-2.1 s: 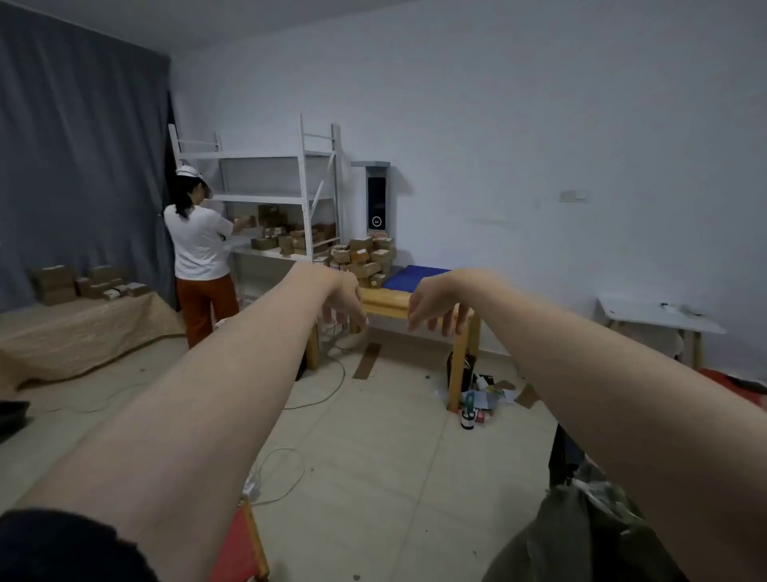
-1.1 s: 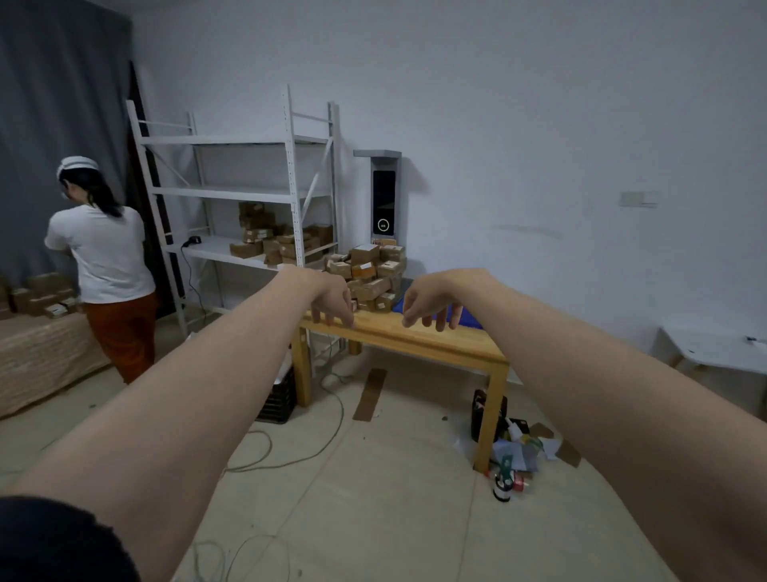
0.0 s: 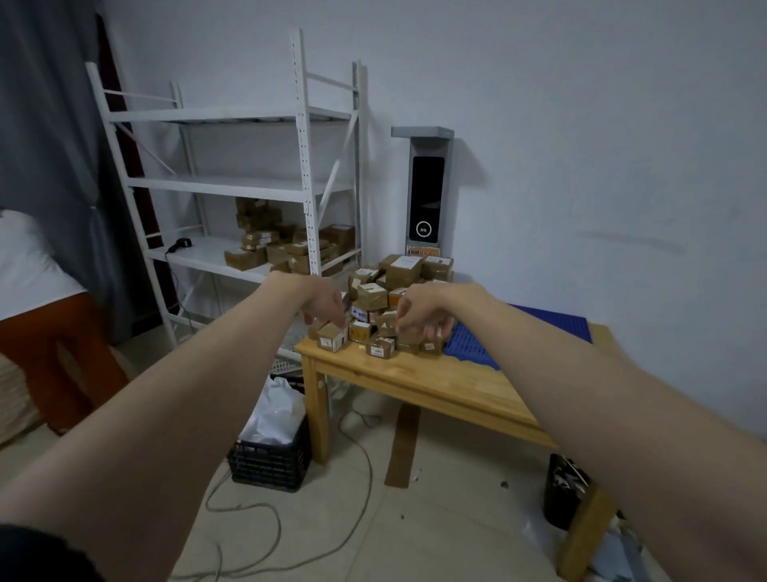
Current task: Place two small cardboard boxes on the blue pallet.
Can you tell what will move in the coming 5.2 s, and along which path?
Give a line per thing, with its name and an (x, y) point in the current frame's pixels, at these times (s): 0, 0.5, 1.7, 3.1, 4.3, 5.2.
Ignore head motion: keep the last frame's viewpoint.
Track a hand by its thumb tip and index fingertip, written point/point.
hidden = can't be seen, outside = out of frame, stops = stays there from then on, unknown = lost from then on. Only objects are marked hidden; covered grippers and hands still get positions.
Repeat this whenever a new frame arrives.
small cardboard box with pale yellow label: (372, 296) (372, 296) (372, 296) (366, 281) (432, 269) (432, 279)
left hand: (347, 323)/(340, 317) (351, 290)/(347, 286) (351, 264)/(349, 263) (353, 278)/(362, 269) (416, 284)/(405, 286) (419, 287)/(402, 286)
right hand: (398, 328)/(400, 323) (390, 288)/(394, 284) (379, 265)/(381, 264) (370, 282)/(375, 276) (426, 274)/(446, 264) (427, 282)/(447, 276)

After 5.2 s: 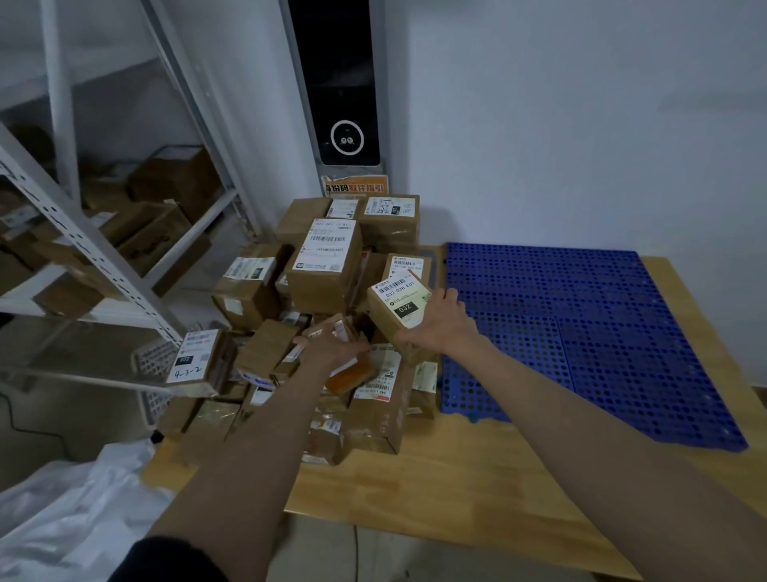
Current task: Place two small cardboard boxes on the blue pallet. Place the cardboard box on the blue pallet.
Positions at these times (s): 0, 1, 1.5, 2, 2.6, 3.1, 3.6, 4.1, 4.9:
small cardboard box with pale yellow label: (400, 307) (538, 296) (543, 255) (509, 236) (495, 242) stops
small cardboard box with orange tape: (342, 362) (463, 299) (482, 251) (465, 235) (459, 238) stops
left hand: (375, 337)/(333, 323) (494, 306)/(445, 272) (505, 257)/(465, 234) (486, 240)/(449, 222) (476, 248)/(450, 228) (473, 253)/(449, 228) (471, 251)/(445, 226) (477, 253)/(462, 219) (465, 278)/(456, 268)
right hand: (394, 337)/(436, 295) (529, 310)/(580, 289) (532, 260)/(582, 246) (496, 238)/(533, 230) (483, 248)/(513, 242) (474, 244)/(505, 239) (477, 243)/(511, 234) (502, 247)/(519, 231) (525, 271)/(526, 262)

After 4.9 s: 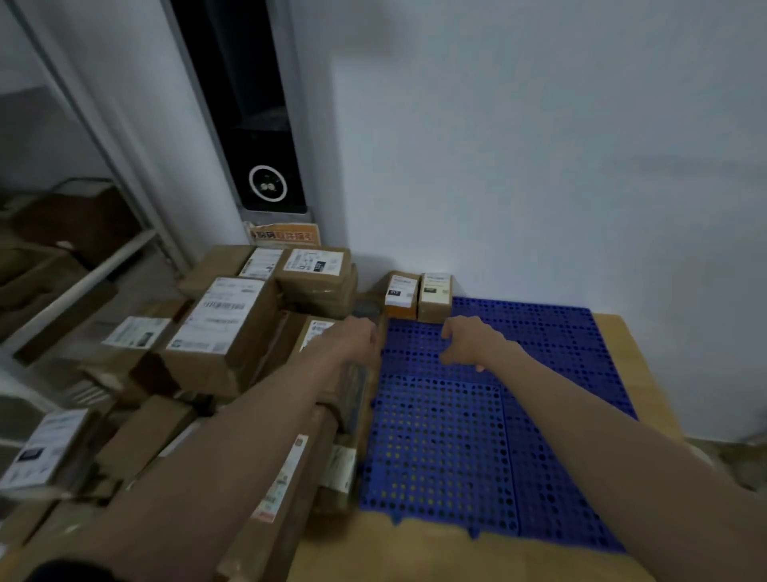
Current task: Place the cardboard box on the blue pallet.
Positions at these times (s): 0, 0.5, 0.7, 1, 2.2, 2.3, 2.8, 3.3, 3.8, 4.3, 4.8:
tall cardboard box with large white label: (222, 332) (222, 332) (222, 332) (222, 332) (237, 315) (233, 310) (295, 291) (441, 335) (493, 357) (495, 331) (494, 312)
left hand: (377, 362)/(371, 346) (271, 423)/(264, 416) (228, 439)/(223, 418) (179, 420)/(172, 409) (180, 374)/(202, 327) (178, 373)/(200, 324) (242, 365)/(268, 307) (443, 396)/(447, 345) (521, 413)/(495, 364) (510, 359)/(485, 332) (510, 335)/(489, 315)
right hand: (444, 358)/(450, 342) (370, 414)/(375, 400) (325, 415)/(336, 404) (264, 394)/(279, 378) (204, 366)/(235, 322) (195, 361)/(228, 317) (247, 342)/(284, 292) (431, 396)/(460, 336) (502, 409)/(522, 354) (497, 361)/(514, 325) (498, 330)/(517, 302)

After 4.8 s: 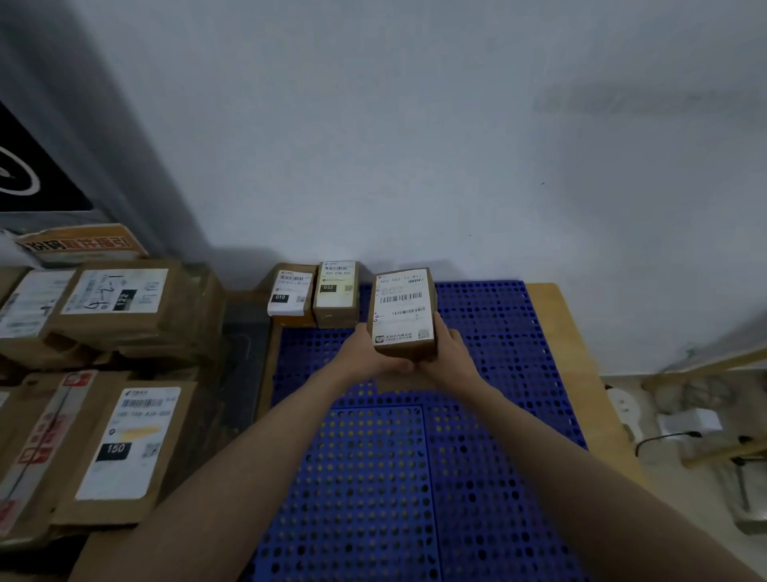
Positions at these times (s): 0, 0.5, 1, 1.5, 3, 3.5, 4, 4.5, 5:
tall cardboard box with large white label: (404, 320) (407, 296) (396, 290) (389, 291) (388, 302) stops
left hand: (419, 369)/(397, 329) (425, 338)/(369, 308) (381, 328)/(368, 278) (372, 329)/(357, 285) (248, 558)/(236, 494) outside/(53, 552) outside/(17, 543) (63, 541)/(58, 519) (68, 531)/(75, 485)
right hand: (405, 357)/(431, 309) (418, 333)/(428, 289) (410, 329)/(420, 289) (409, 328)/(424, 286) (368, 528)/(371, 461) outside/(249, 525) (141, 547)/(170, 500) (91, 522)/(131, 458) (105, 517)/(129, 472)

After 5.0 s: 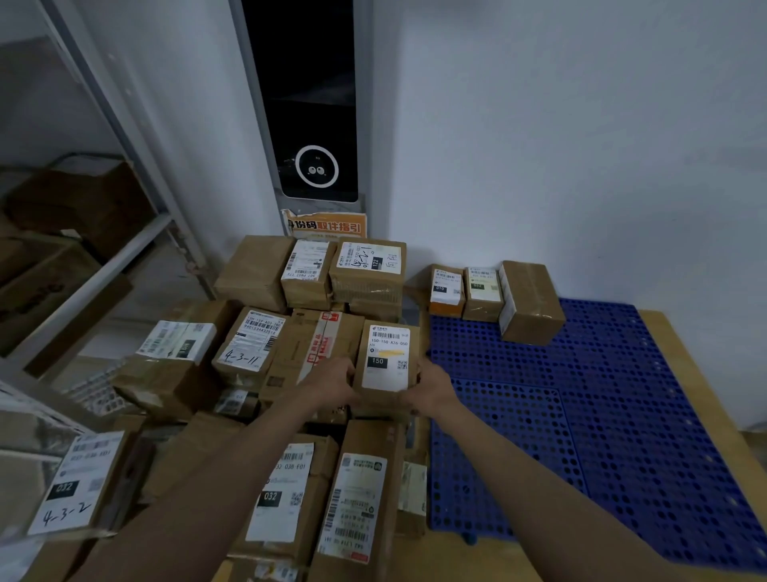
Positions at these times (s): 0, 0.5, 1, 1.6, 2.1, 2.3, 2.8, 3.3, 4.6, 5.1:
cardboard box with yellow-marked 150 label: (387, 366) (393, 362) (411, 356) (528, 403) (600, 411) (623, 405) (606, 393) (630, 358) (583, 299) (575, 298)
left hand: (364, 403)/(359, 377) (373, 396)/(368, 375) (396, 398)/(385, 360) (511, 458)/(506, 381) (604, 485)/(559, 412) (622, 470)/(599, 436) (614, 430)/(582, 406) (642, 380)/(610, 357) (582, 312)/(570, 307) (572, 312)/(557, 286)
right hand: (394, 395)/(399, 372) (379, 394)/(405, 367) (409, 394)/(441, 352) (510, 427)/(557, 413) (611, 427)/(654, 422) (661, 429)/(655, 421) (622, 423)/(623, 413) (635, 385)/(630, 378) (588, 316)/(583, 312) (582, 315)/(589, 309)

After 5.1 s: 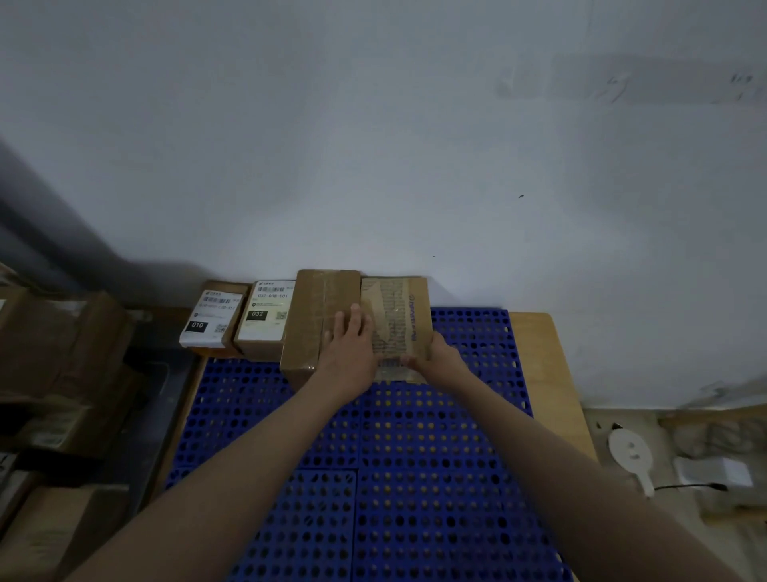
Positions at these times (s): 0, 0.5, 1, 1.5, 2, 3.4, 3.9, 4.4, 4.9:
left hand: (380, 352)/(365, 309) (385, 394)/(371, 328) outside/(264, 485) outside outside outside outside outside outside
right hand: (397, 354)/(424, 335) (424, 390)/(448, 353) (399, 547)/(385, 441) outside outside outside outside outside outside

